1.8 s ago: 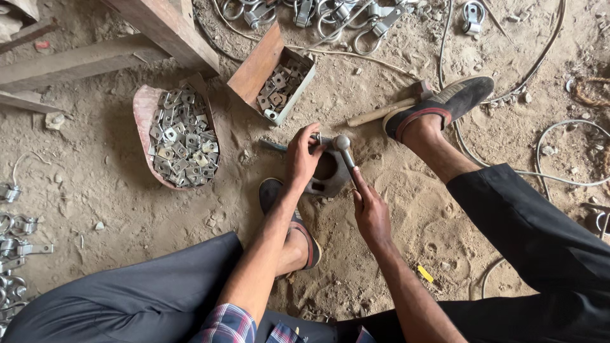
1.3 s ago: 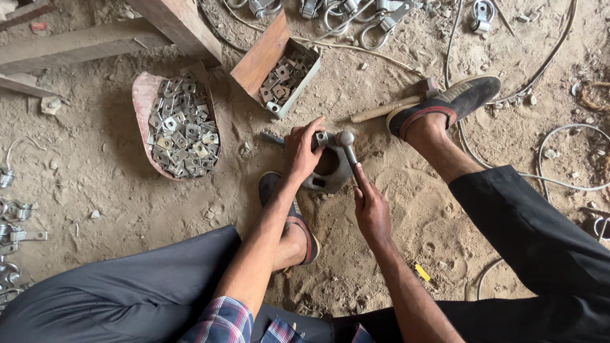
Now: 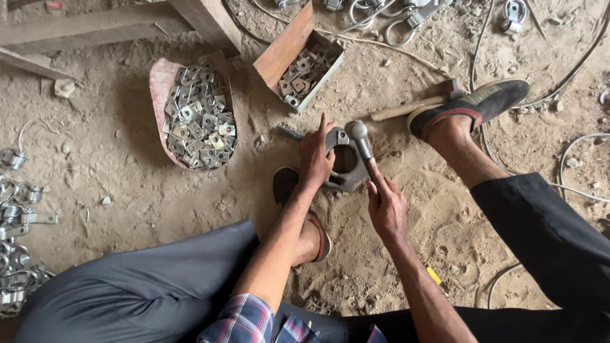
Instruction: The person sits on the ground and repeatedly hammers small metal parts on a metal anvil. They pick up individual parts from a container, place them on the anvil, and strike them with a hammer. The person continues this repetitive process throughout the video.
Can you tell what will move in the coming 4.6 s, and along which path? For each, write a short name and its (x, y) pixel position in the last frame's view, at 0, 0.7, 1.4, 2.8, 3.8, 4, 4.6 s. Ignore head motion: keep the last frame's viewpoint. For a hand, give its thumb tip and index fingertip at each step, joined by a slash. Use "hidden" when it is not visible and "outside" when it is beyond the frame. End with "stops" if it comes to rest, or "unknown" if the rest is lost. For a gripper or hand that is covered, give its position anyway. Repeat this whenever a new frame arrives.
ball-peen hammer: (364, 149) (366, 166) (381, 162) (359, 155) (354, 150) stops
left hand: (333, 151)/(321, 113) (339, 156)/(347, 122) (351, 151)/(363, 130) (342, 152)/(329, 118) (325, 148)/(318, 125) stops
right hand: (369, 185)/(375, 161) (368, 199)/(374, 174) (381, 196)/(385, 173) (365, 189)/(367, 163) (359, 185)/(360, 160) (360, 185)/(361, 164) (359, 189)/(361, 167)

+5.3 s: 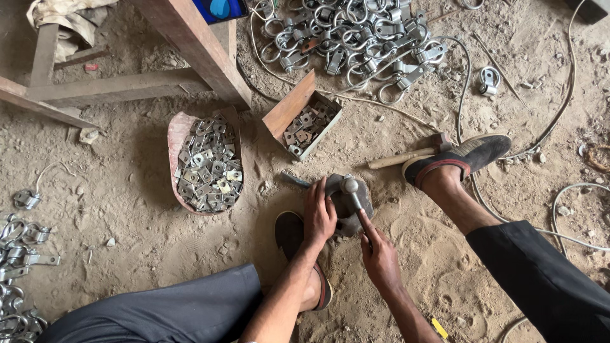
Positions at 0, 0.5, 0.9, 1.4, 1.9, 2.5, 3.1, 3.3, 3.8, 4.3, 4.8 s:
ball-peen hammer: (356, 202) (356, 200) (357, 201) (356, 202) (355, 202) (363, 196) (356, 192) (361, 194) (393, 181) (365, 193) (374, 208)
left hand: (329, 196)/(323, 177) (329, 196)/(322, 176) (329, 197)/(322, 176) (329, 197)/(323, 177) (329, 197)/(323, 176) (329, 196)/(323, 176) (330, 197)/(323, 176) (329, 184)/(325, 167) (354, 198)/(347, 165) (343, 199)/(320, 163) (337, 198)/(337, 164)
right hand: (361, 237)/(363, 214) (362, 237)/(363, 213) (362, 235)/(364, 213) (364, 237)/(365, 217) (363, 237)/(363, 214) (366, 228)/(371, 204) (363, 225)/(364, 200) (362, 225)/(368, 202) (391, 215)/(401, 193) (369, 226)/(372, 203) (378, 237)/(381, 216)

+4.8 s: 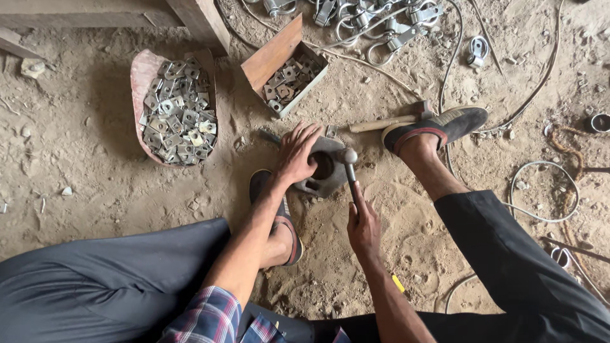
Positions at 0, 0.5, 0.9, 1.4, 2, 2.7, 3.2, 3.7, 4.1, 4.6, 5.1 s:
ball-peen hammer: (351, 174) (354, 175) (350, 172) (348, 172) (349, 173) (353, 172) (352, 169) (351, 171) (351, 170) (350, 169) (348, 159)
small square metal plate with hole: hidden hidden hidden hidden hidden hidden hidden hidden hidden (180, 82) (313, 138)
left hand: (314, 163)/(317, 127) (330, 122)/(329, 125) (328, 126)/(329, 123) (329, 92)/(322, 94) (179, 98)/(174, 92) (200, 96)/(191, 53) (189, 104)/(192, 72) (165, 129)/(174, 122) (191, 116)/(181, 96) (183, 90)/(178, 80) (312, 144)/(308, 139)
right hand: (352, 204)/(358, 183) (355, 206)/(361, 184) (351, 206)/(358, 183) (350, 203)/(356, 185) (351, 205)/(359, 183) (354, 204)/(362, 183) (353, 201)/(362, 178) (354, 204)/(361, 182) (353, 204)/(361, 182) (351, 200)/(360, 176) (348, 192)/(357, 170)

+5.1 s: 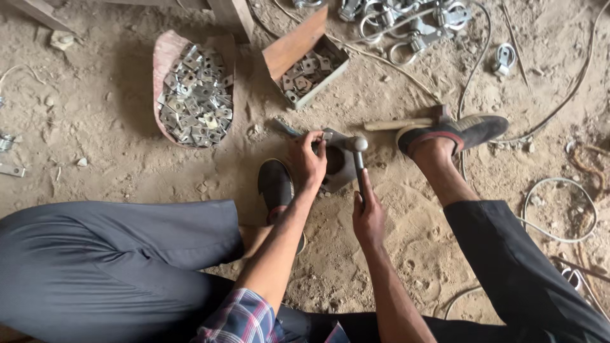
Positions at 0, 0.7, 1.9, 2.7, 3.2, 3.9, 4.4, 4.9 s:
ball-peen hammer: (358, 161) (359, 154) (345, 153) (355, 172) (357, 176) (357, 156) (341, 177) (333, 192)
small square metal plate with hole: (326, 136) (332, 139) (332, 139) (327, 156) (324, 167) (308, 163) hidden hidden
left hand: (325, 142)/(321, 137) (308, 153)/(303, 135) (310, 158)/(300, 134) (322, 147)/(323, 142) (319, 162)/(317, 162) (318, 164)/(312, 158) (294, 151)/(301, 142) (327, 182)/(333, 176)
right hand: (356, 193)/(366, 172) (362, 186)/(369, 165) (347, 184)/(353, 159) (356, 202)/(363, 175) (354, 205)/(362, 179) (343, 191)/(361, 163) (340, 209)/(348, 177) (338, 217)/(347, 188)

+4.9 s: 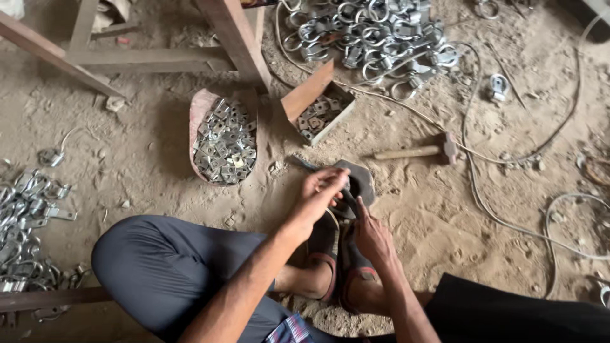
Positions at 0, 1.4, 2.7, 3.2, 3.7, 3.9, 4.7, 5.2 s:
ball-peen hammer: (350, 199) (348, 195) (351, 183) (341, 167) (332, 172) (348, 173) (356, 177) (357, 178)
left hand: (343, 179)/(348, 176) (356, 181)/(353, 171) (332, 176)/(320, 160) (320, 191)/(305, 167) (323, 188)/(315, 165) (323, 189)/(315, 165) (323, 188)/(322, 168) (323, 188)/(322, 167)
right hand: (357, 222)/(362, 195) (346, 213)/(345, 206) (351, 205)/(356, 184) (342, 192)/(345, 171) (340, 198)/(340, 173) (349, 201)/(352, 177) (353, 203)/(359, 177) (354, 204)/(362, 178)

